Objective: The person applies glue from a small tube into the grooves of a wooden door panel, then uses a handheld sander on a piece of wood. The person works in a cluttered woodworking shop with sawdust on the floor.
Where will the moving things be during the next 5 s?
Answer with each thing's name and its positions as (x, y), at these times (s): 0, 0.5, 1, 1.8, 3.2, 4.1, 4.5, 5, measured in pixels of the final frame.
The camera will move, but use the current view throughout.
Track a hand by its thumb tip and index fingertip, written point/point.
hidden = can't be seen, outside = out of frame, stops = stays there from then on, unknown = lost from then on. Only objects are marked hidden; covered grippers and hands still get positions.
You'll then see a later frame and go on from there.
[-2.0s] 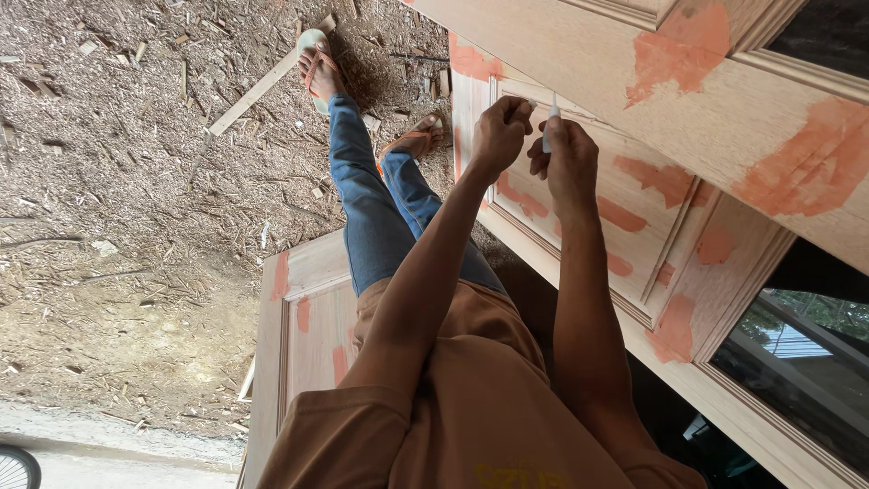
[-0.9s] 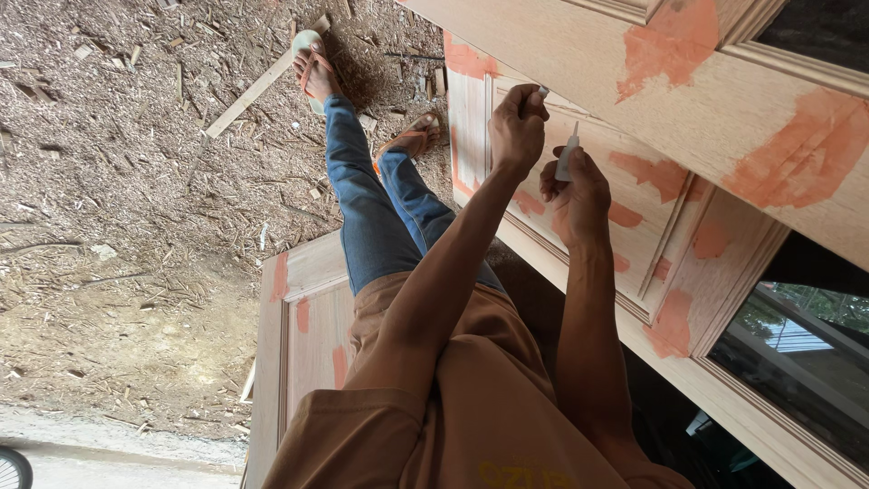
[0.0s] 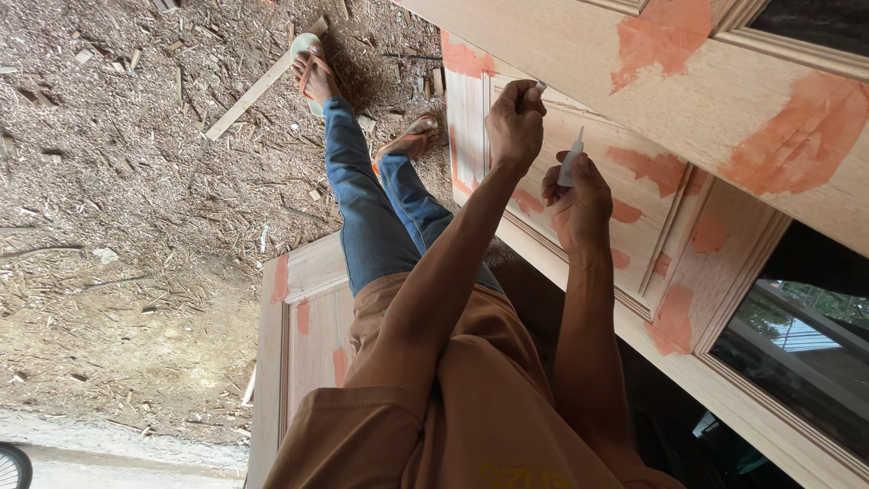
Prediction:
small white glue tube: (572, 163) (568, 162) (571, 163) (572, 162) (565, 165) (525, 114) (520, 99) (512, 94)
small white glue cap: (539, 87) (538, 87) (539, 89) (535, 86) (539, 99) (453, 88) (460, 70) (452, 82)
left hand: (533, 90)/(538, 92) (534, 89)/(536, 91) (534, 89)/(536, 92) (531, 84)/(530, 94) (537, 100)/(535, 105) (445, 88)/(450, 87) (450, 68)/(457, 64) (444, 84)/(447, 76)
right hand: (585, 156)/(561, 158) (583, 159)/(559, 158) (587, 164)/(566, 154) (588, 161)/(568, 153) (581, 166)/(559, 157) (522, 118)/(524, 105) (518, 95)/(527, 93) (506, 94)/(517, 92)

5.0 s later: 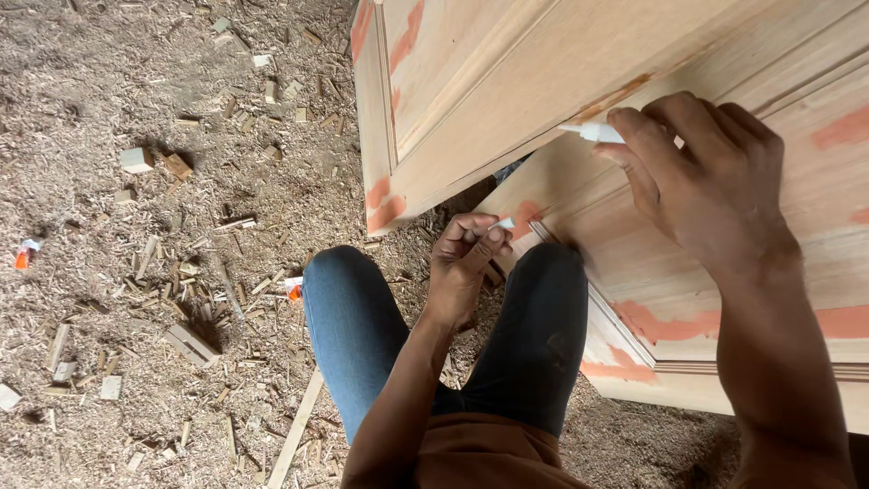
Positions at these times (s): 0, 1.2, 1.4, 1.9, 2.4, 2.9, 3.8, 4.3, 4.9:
small white glue tube: (614, 133) (598, 128) (590, 127) (571, 130) (545, 141) (591, 160) (600, 177) (557, 155) (582, 143)
small white glue cap: (505, 224) (517, 209) (518, 204) (508, 176) (504, 177) (509, 157) (514, 150) stops
left hand: (496, 233)/(494, 223) (504, 220)/(504, 207) (506, 215)/(504, 204) (504, 189)/(493, 186) (502, 193)/(493, 193) (511, 177)/(506, 172) (517, 164)/(519, 161) (519, 170)/(518, 162) (520, 176)/(518, 164)
right hand: (602, 144)/(620, 120) (627, 113)/(613, 104) (629, 109)/(613, 104) (609, 109)/(598, 104) (580, 126)/(570, 120) (583, 166)/(594, 154) (580, 185)/(598, 166) (543, 154)/(558, 144) (563, 146)/(580, 139)

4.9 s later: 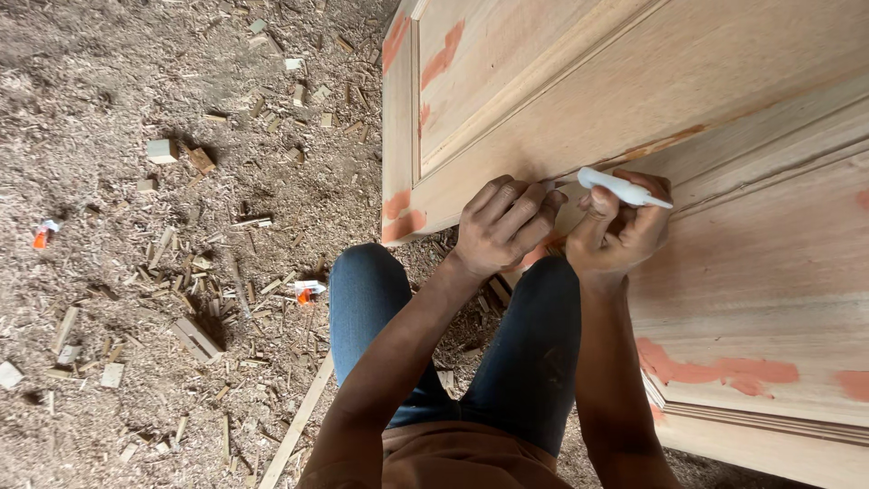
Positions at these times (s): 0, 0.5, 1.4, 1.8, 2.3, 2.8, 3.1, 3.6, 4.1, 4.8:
small white glue tube: (619, 187) (619, 193) (621, 186) (629, 184) (643, 179) (596, 190) (621, 189) (597, 188) (648, 172) (641, 177)
right hand: (600, 189)/(617, 183) (601, 189)/(619, 182) (606, 184)/(618, 179) (609, 186)/(623, 177) (618, 185)/(633, 174) (591, 182)/(607, 178) (605, 184)/(620, 176) (595, 186)/(611, 181) (613, 182)/(628, 176) (609, 182)/(628, 175)

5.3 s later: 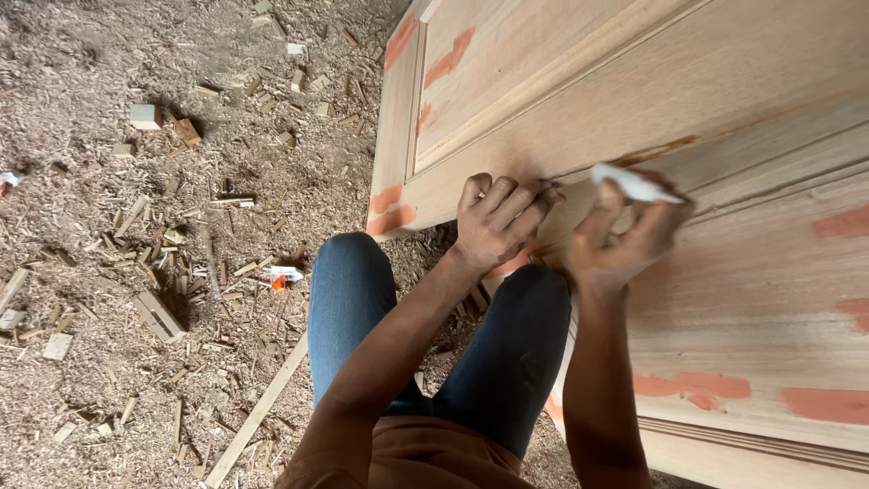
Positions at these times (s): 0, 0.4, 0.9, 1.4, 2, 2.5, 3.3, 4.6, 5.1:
small white glue tube: (633, 185) (644, 188) (626, 214) (563, 216) (560, 194) (561, 192) (561, 193) (574, 241) (559, 237)
left hand: (549, 196)/(549, 193) (536, 197)/(545, 190) (497, 244)/(484, 240) (456, 283)/(447, 281) (449, 276)/(443, 277) (447, 275)/(442, 275) (472, 244)/(469, 241) (506, 211)/(499, 216) (506, 207)/(501, 215)
right hand: (614, 179)/(628, 172) (624, 175)/(650, 170) (612, 214)/(618, 209) (550, 219)/(560, 204) (559, 205)/(574, 192) (576, 199)/(576, 185) (571, 195)/(583, 191) (580, 245)/(573, 233) (552, 240)/(560, 230)

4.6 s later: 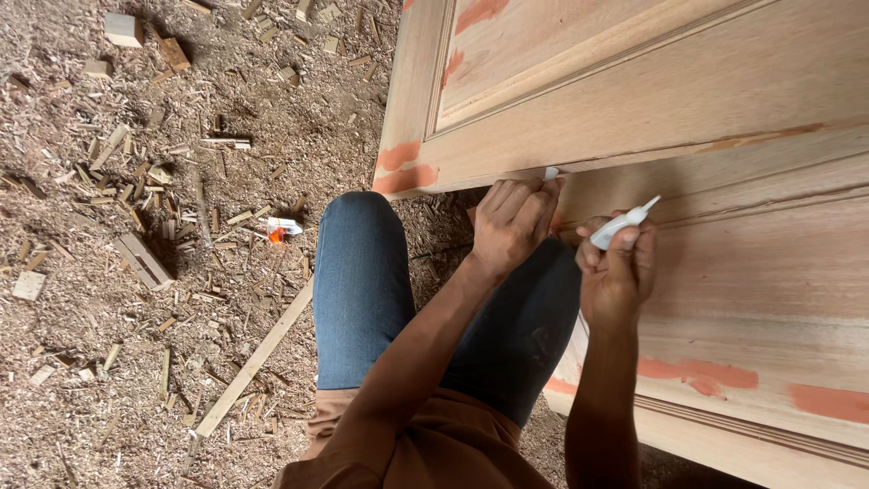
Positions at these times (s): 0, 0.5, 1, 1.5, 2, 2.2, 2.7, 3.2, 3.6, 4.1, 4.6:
small white glue tube: (621, 225) (610, 220) (593, 183) (606, 179) (610, 179) (611, 180) (640, 173) (610, 177) (626, 178) (614, 176) (596, 175)
right hand: (629, 230)/(619, 216) (602, 223)/(610, 213) (583, 183)/(599, 174) (587, 175)/(602, 170) (594, 175)/(610, 172) (603, 175)/(618, 171) (609, 173)/(622, 171) (594, 173)/(607, 166) (599, 172)/(616, 167) (590, 172)/(605, 170) (592, 174)/(607, 170)

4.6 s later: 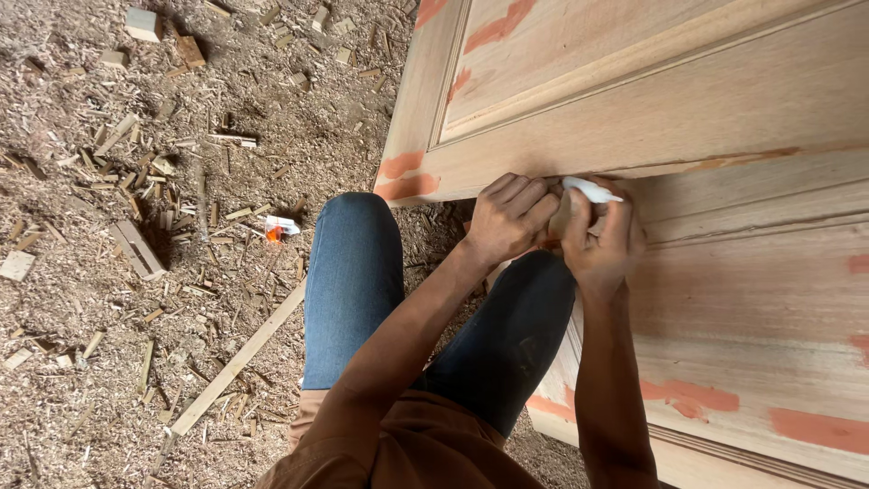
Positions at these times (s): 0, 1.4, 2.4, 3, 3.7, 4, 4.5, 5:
small white glue tube: (589, 190) (629, 191) (620, 194) (620, 193) (612, 197) (610, 195) (531, 217) (520, 205)
left hand: (544, 209)/(552, 200) (545, 206)/(551, 198) (542, 214)/(552, 199) (526, 210)/(533, 204) (490, 224)/(484, 228) (479, 231)/(472, 233) (467, 235)/(461, 237) (457, 229)/(452, 233)
right hand: (586, 189)/(600, 187) (598, 185)/(612, 184) (589, 188)/(605, 189) (589, 188)/(604, 184) (576, 190)/(590, 192) (577, 192)/(590, 193) (517, 220)/(530, 212) (512, 209)/(526, 207)

